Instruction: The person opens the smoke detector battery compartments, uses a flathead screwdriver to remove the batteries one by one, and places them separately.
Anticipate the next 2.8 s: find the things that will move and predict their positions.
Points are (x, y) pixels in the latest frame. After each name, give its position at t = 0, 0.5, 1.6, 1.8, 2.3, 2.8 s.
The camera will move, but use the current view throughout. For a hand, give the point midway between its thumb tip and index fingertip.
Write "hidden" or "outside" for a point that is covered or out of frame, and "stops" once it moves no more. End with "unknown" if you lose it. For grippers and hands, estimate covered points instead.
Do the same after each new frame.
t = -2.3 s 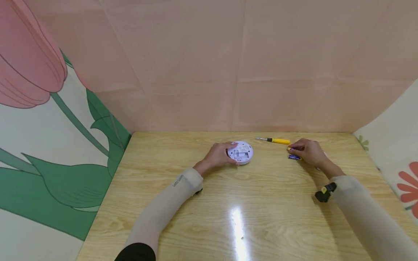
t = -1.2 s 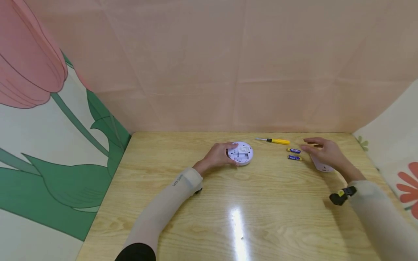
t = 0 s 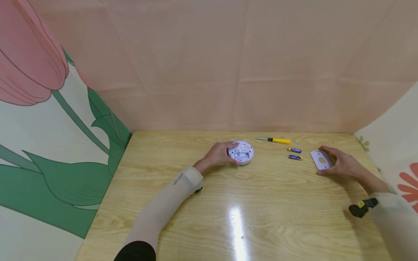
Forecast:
white cover plate with a round hole: (321, 160) (321, 160) (319, 156) (316, 153) (303, 151) hidden
right hand: (327, 159) (328, 160) (325, 155) (323, 152) (310, 151) unknown

